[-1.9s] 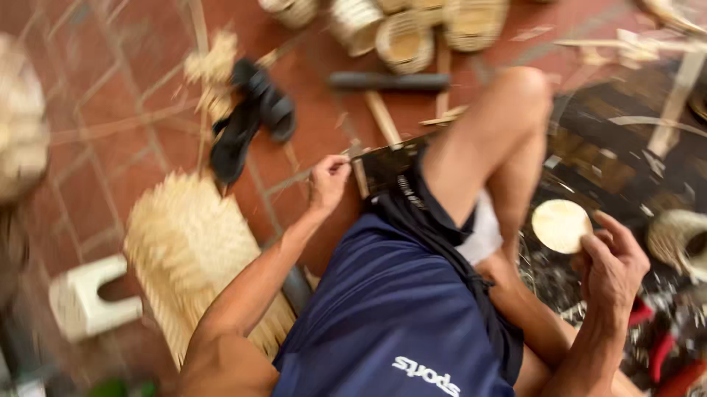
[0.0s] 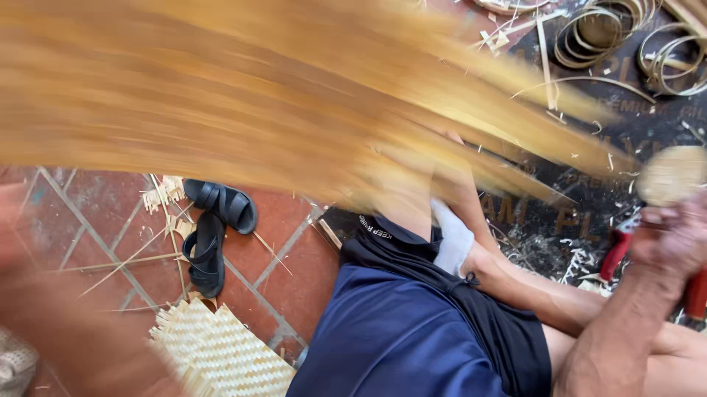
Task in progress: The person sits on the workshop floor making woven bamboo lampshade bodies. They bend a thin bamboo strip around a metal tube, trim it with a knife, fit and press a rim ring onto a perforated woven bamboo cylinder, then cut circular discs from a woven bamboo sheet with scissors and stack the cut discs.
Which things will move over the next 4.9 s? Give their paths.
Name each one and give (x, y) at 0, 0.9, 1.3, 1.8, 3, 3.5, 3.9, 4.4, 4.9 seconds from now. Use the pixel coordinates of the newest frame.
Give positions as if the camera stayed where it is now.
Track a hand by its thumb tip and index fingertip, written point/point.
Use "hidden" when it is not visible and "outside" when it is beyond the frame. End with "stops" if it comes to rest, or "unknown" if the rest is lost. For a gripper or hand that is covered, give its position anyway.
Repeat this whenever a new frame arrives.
round woven bamboo template disc: (672, 176) (369, 175) (365, 173) (365, 173) (364, 172) (350, 179) (342, 121) (518, 138) (586, 163)
large woven bamboo sheet: hidden (443, 163) (441, 165) (444, 165) (447, 164) (434, 172) (480, 109) (664, 136) outside
right hand: (660, 203)/(675, 194) (388, 165)/(390, 158) (383, 164)/(385, 160) (372, 193)/(371, 155) (373, 196)/(373, 157) (375, 202)/(378, 175) outside (631, 373)/(634, 371) outside

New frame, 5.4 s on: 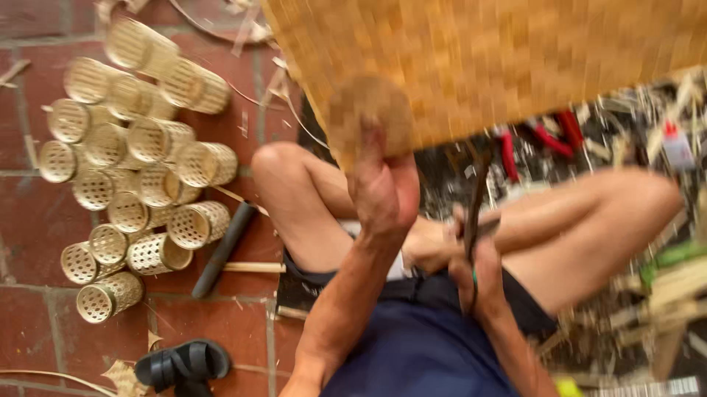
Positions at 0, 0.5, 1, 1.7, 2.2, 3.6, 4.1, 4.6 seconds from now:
round woven bamboo template disc: (370, 116) (419, 152) (413, 164) (398, 162) (384, 164) (339, 165) (337, 176) (341, 182)
large woven bamboo sheet: (486, 55) (516, 101) (508, 131) (498, 134) (489, 137) (440, 129) (434, 134) (429, 129)
large dark iron scissors: (475, 215) (458, 208) (446, 215) (434, 200) (422, 196) (388, 181) (391, 189) (398, 186)
left hand: (370, 125)/(362, 99) (411, 163)/(425, 142) (406, 171)/(412, 156) (396, 171)/(397, 156) (382, 170)/(379, 156) (340, 173)/(325, 151) (340, 179)/(330, 156) (340, 188)/(336, 162)
right hand: (449, 250)/(448, 207) (453, 245)/(431, 206) (439, 254)/(423, 254) (441, 225)/(410, 205) (425, 219)/(401, 224) (390, 214)/(372, 210) (397, 225)/(383, 212) (403, 226)/(400, 216)

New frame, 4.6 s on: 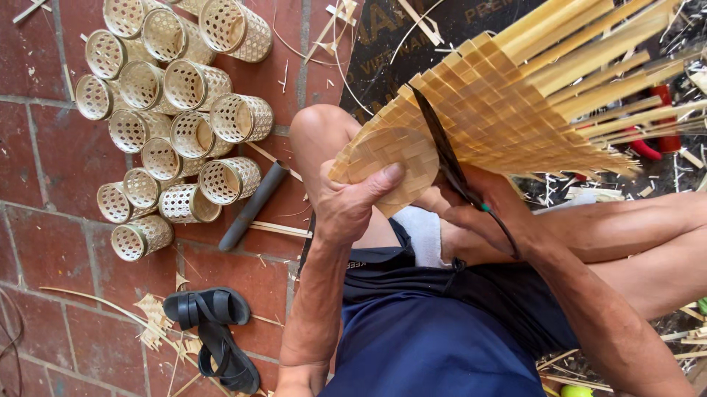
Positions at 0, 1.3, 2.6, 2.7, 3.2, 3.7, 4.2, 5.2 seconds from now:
round woven bamboo template disc: (394, 163) (402, 168) (408, 132) (403, 132) (415, 146) (476, 116) (425, 130) (431, 153)
large woven bamboo sheet: (508, 110) (531, 135) outside (494, 7) (480, 109) stops
large dark iron scissors: (453, 171) (483, 164) (494, 101) (484, 101) (516, 28) (661, 124) (526, 148) (474, 179)
plain woven bamboo disc: hidden hidden hidden hidden (414, 135) (480, 103) (426, 119) (435, 143)
left hand: (394, 170)/(391, 138) (400, 179)/(410, 153) (403, 142)/(419, 105) (401, 146)/(415, 107) (415, 156)/(426, 131) (438, 153)/(461, 125) (426, 130)/(422, 113) (433, 154)/(434, 140)
right hand: (452, 217)/(449, 204) (489, 200)/(469, 168) (509, 131)/(483, 101) (511, 128)/(484, 111) (480, 116)/(467, 81) (509, 138)/(544, 110) (465, 180)/(470, 142) (446, 218)/(453, 208)

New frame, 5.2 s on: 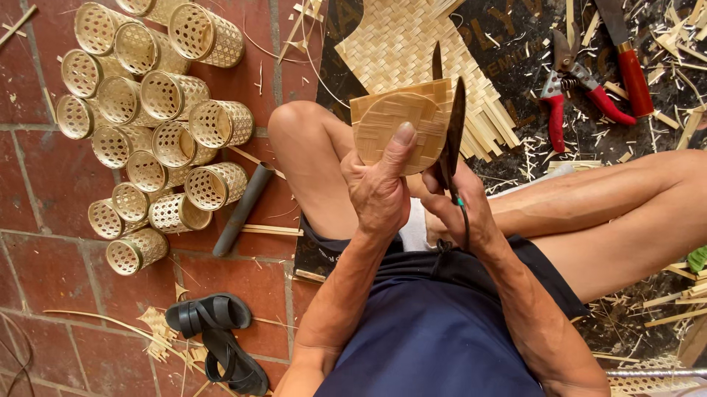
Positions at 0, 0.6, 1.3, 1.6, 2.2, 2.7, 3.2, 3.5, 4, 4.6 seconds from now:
round woven bamboo template disc: (401, 133) (400, 148) (399, 168) (400, 176) (400, 193) (403, 208) (392, 215) (389, 219) (406, 190) (385, 127)
large dark iron scissors: (450, 157) (450, 164) (447, 176) (448, 181) (446, 186) (451, 199) (448, 201) (444, 200) (491, 143) (502, 137)
plain woven bamboo disc: (403, 122) (401, 142) (399, 162) (400, 171) (401, 188) (404, 205) (394, 212) (392, 216) (410, 184) (391, 127)
left hand: (403, 133)/(403, 120) (403, 148)/(411, 136) (402, 169)/(411, 158) (405, 178)/(415, 164) (405, 196)/(417, 180) (408, 214)/(419, 197) (401, 225)/(415, 199) (394, 229)/(411, 205) (415, 195)/(424, 178) (390, 129)/(384, 113)
right hand: (426, 198)/(432, 187) (436, 211)/(438, 194) (449, 224)/(430, 198) (456, 226)/(437, 203) (463, 226)/(447, 198) (464, 234)/(460, 211) (458, 233)/(452, 206) (467, 225)/(466, 204) (437, 193)/(450, 168) (439, 171)/(436, 154)

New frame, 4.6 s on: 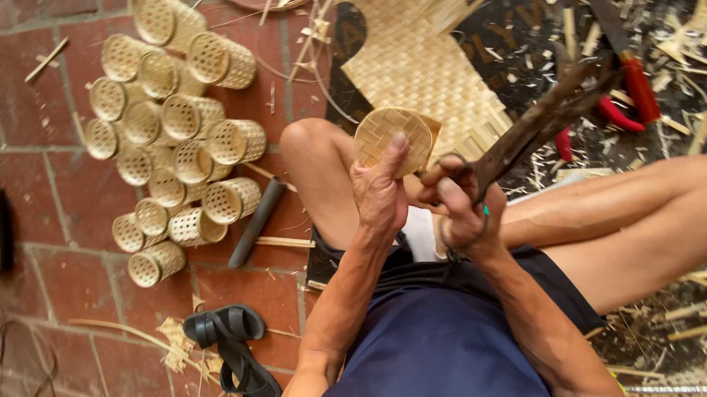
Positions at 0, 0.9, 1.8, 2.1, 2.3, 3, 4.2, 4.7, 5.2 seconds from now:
round woven bamboo template disc: (392, 141) (400, 159) (405, 174) (407, 179) (406, 179) (463, 144) (503, 151) (566, 96) (611, 78)
large dark iron scissors: (508, 149) (445, 178) (457, 186) (465, 190) (468, 190) (546, 152) (644, 117) (683, 99) (705, 105)
plain woven bamboo disc: (398, 141) hidden hidden hidden hidden (466, 135) (509, 143) (567, 84) outside
left hand: (396, 143)/(391, 128) (408, 160)/(408, 148) (415, 178)/(417, 159) (418, 184)/(424, 167) (414, 185)/(418, 167) (473, 161)/(470, 124) (510, 163)/(506, 137) (544, 58)/(554, 76) (362, 32)/(345, 21)
right hand: (446, 183)/(442, 167) (433, 213)/(435, 202) (457, 224)/(446, 198) (469, 229)/(457, 205) (477, 222)/(466, 209) (528, 179)/(535, 144) (548, 163)/(565, 133) (592, 112)/(610, 103) (634, 93)/(641, 96)

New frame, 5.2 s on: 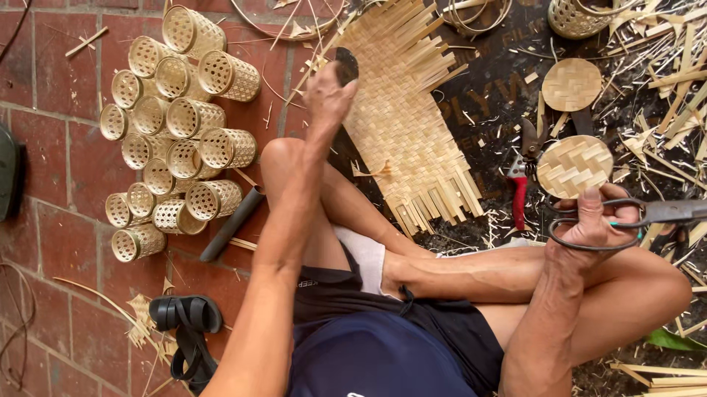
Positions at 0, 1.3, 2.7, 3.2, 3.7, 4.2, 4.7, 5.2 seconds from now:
round woven bamboo template disc: (574, 167) (298, 222) (302, 230) (295, 233) (299, 231) (298, 234) (300, 233) (280, 219)
large woven bamboo sheet: (403, 116) (317, 186) (328, 196) (317, 198) (327, 194) (328, 197) (331, 195) (302, 177)
large dark iron scissors: (652, 212) (301, 175) (304, 188) (302, 189) (301, 191) (302, 195) (305, 194) (359, 188)
left hand: (361, 78)/(347, 65) (275, 228)/(292, 216) (281, 234)/(291, 223) (278, 256)/(282, 226) (304, 249)/(302, 232) (293, 239)/(300, 232) (295, 240)/(304, 232) (275, 229)/(276, 219)
right hand: (591, 185)/(600, 188) (305, 208)/(314, 196) (313, 212)/(321, 204) (311, 212)/(320, 203) (312, 217)/(320, 206) (312, 221)/(319, 208) (315, 220)/(321, 207) (339, 221)/(347, 208)

